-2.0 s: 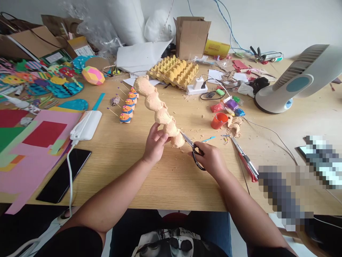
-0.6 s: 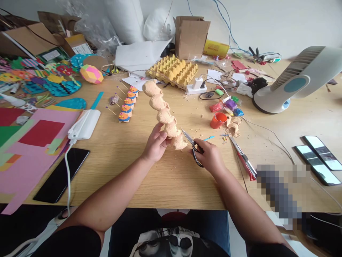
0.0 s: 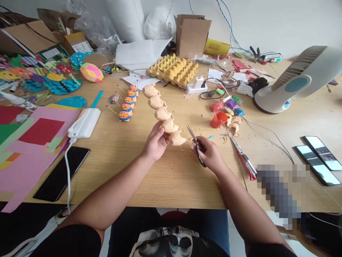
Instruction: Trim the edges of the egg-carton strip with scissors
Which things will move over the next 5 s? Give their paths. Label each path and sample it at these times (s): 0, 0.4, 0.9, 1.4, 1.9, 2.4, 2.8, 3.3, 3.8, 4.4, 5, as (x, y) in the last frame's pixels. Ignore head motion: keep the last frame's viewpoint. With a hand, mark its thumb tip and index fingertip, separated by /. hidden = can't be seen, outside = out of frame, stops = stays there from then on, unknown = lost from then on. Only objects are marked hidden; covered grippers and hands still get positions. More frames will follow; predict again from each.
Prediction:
beige egg-carton strip: (162, 114) (165, 117) (166, 117) (171, 124) (168, 128) (172, 129) (177, 131) (168, 126) (170, 127) (169, 126) (167, 126)
black-handled scissors: (196, 143) (194, 146) (194, 146) (196, 146) (200, 143) (198, 143) (197, 146) (191, 147) stops
left hand: (164, 127)/(168, 120) (166, 126)/(173, 123) (167, 126)/(173, 125) (169, 126)/(175, 126) (170, 128)/(173, 128) (174, 133)/(176, 131) (181, 142)/(182, 133) (167, 135)/(172, 128) (167, 139)/(174, 124) (168, 139)/(172, 123) (166, 135)/(171, 130)
right hand: (190, 147)/(193, 144) (186, 151)/(189, 142) (187, 150)/(190, 142) (188, 149)/(191, 146) (190, 144)/(193, 141) (190, 146)/(190, 143) (185, 156)/(188, 145) (186, 152)/(188, 143) (183, 154)/(183, 144) (183, 151)/(186, 146) (184, 153)/(186, 146)

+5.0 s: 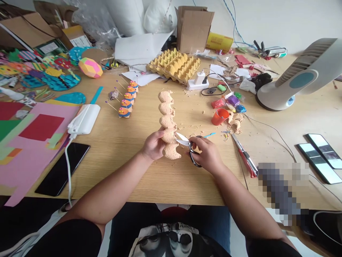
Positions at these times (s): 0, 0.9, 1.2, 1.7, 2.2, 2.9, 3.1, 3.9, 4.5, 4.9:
beige egg-carton strip: (167, 123) (167, 123) (167, 123) (160, 118) (159, 117) (160, 117) (159, 117) (159, 117) (164, 121) (165, 122)
left hand: (166, 132)/(171, 126) (167, 134)/(171, 128) (168, 134)/(171, 127) (165, 129)/(165, 117) (167, 132)/(162, 114) (167, 132)/(163, 116) (168, 132)/(163, 116) (164, 127)/(163, 117) (165, 131)/(169, 127) (167, 134)/(171, 127)
right hand: (184, 150)/(186, 143) (185, 148)/(189, 146) (187, 145)/(191, 145) (187, 149)/(189, 146) (185, 152)/(192, 153) (185, 151)/(192, 154) (185, 151)/(191, 153) (184, 151)/(191, 153) (181, 154)/(185, 150) (182, 154)/(186, 149)

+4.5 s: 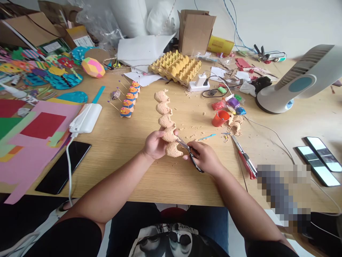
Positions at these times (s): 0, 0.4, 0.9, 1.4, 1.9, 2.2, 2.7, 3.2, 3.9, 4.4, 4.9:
beige egg-carton strip: (166, 122) (167, 122) (165, 123) (166, 122) (167, 123) (168, 123) (169, 123) (173, 123) (163, 111) (162, 114) (160, 115)
black-handled scissors: (189, 150) (189, 149) (188, 149) (189, 147) (190, 148) (190, 148) (199, 143) (196, 143) (189, 148) (189, 147) (193, 145)
left hand: (167, 131)/(171, 127) (169, 135)/(173, 127) (167, 134)/(171, 130) (168, 134)/(171, 129) (169, 134)/(172, 127) (169, 133)/(173, 127) (171, 133)/(174, 127) (177, 138)/(177, 128) (179, 142)/(172, 122) stops
right hand: (182, 155)/(186, 151) (182, 154)/(186, 150) (180, 154)/(184, 149) (182, 153)/(186, 148) (183, 153)/(186, 149) (184, 153)/(187, 149) (189, 144)/(194, 146) (188, 148)/(191, 142) (183, 153)/(184, 150) (182, 152)/(185, 150) (184, 149)/(189, 147)

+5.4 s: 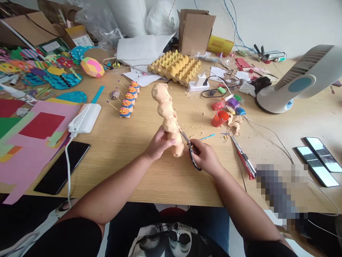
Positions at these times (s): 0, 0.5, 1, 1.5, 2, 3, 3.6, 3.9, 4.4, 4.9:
beige egg-carton strip: (169, 121) (169, 122) (168, 122) (167, 122) (169, 122) (169, 123) (171, 126) (171, 125) (174, 128) (175, 128)
left hand: (175, 139)/(175, 126) (174, 139)/(175, 127) (173, 138)/(175, 125) (173, 137)/(173, 126) (173, 137)/(174, 127) (172, 136)/(174, 126) (170, 136)/(175, 129) (172, 138)/(177, 127) (174, 142)/(181, 134) (175, 144)/(181, 135)

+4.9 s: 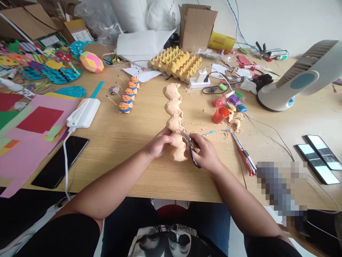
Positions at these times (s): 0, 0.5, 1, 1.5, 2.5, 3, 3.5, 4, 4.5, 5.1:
beige egg-carton strip: (175, 123) (175, 124) (175, 125) (176, 125) (172, 118) (173, 120) (172, 119) (169, 116) (165, 110) (165, 110)
left hand: (176, 138)/(182, 130) (177, 141)/(185, 134) (178, 141)/(185, 136) (178, 140)/(186, 135) (172, 130)/(173, 121) (168, 130)/(173, 121) (169, 131)/(172, 122) (169, 129)/(169, 119) (173, 131)/(169, 115) (174, 132)/(169, 115)

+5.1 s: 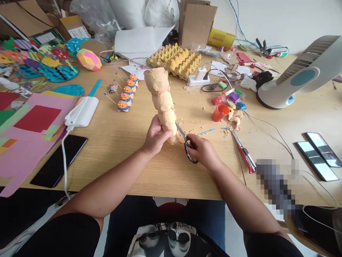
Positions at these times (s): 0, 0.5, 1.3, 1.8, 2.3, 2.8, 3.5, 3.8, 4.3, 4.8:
beige egg-carton strip: (165, 108) (164, 108) (163, 109) (169, 115) (173, 123) (176, 124) (174, 121) (172, 119) (172, 119) (172, 122)
black-handled scissors: (186, 139) (191, 139) (186, 139) (192, 137) (188, 137) (190, 137) (196, 134) (191, 133) stops
left hand: (174, 130)/(168, 113) (172, 130)/(169, 113) (172, 130)/(169, 112) (171, 127)/(172, 120) (167, 115)/(181, 130) (169, 118)/(183, 128) (168, 115)/(178, 124) (165, 114)/(176, 121) (167, 114)/(177, 119) (167, 116)/(178, 124)
right hand: (184, 147)/(184, 143) (185, 144)/(186, 138) (184, 147)/(183, 141) (186, 141)/(188, 136) (188, 143)/(186, 134) (188, 142)/(187, 133) (191, 137)/(193, 132) (189, 140)/(189, 132) stops

